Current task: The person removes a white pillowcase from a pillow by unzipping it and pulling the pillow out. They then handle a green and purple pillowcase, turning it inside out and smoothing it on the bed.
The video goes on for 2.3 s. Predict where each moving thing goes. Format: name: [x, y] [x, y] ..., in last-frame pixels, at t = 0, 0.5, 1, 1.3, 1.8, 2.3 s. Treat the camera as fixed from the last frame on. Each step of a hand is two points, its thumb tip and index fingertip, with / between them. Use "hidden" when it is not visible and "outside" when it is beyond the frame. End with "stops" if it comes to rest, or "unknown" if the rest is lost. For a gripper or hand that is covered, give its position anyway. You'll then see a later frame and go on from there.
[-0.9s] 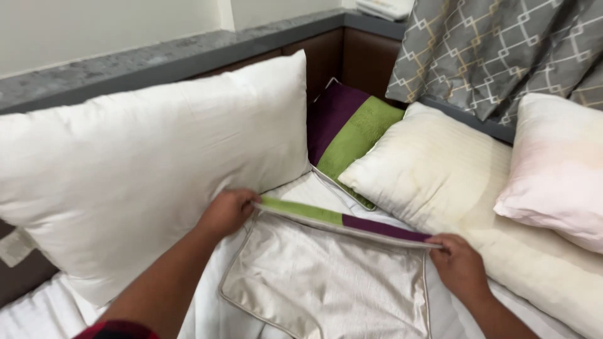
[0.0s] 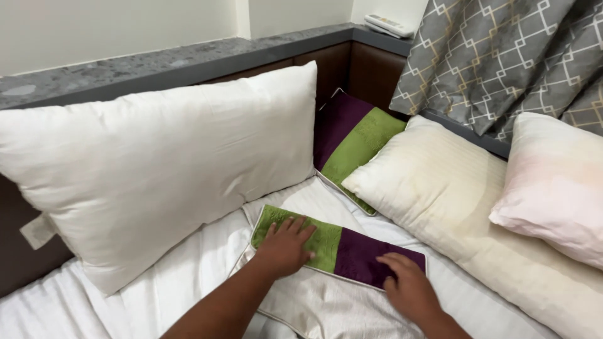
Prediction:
left hand: [307, 251]/[309, 226] [298, 276]/[308, 243] [293, 262]/[301, 251] [294, 272]/[301, 257] [285, 244]/[283, 219] [273, 240]/[278, 219]
right hand: [390, 282]/[381, 262] [397, 288]/[405, 259] [392, 296]/[394, 291] [347, 287]/[351, 258] [436, 271]/[461, 260] [423, 277]/[437, 258]

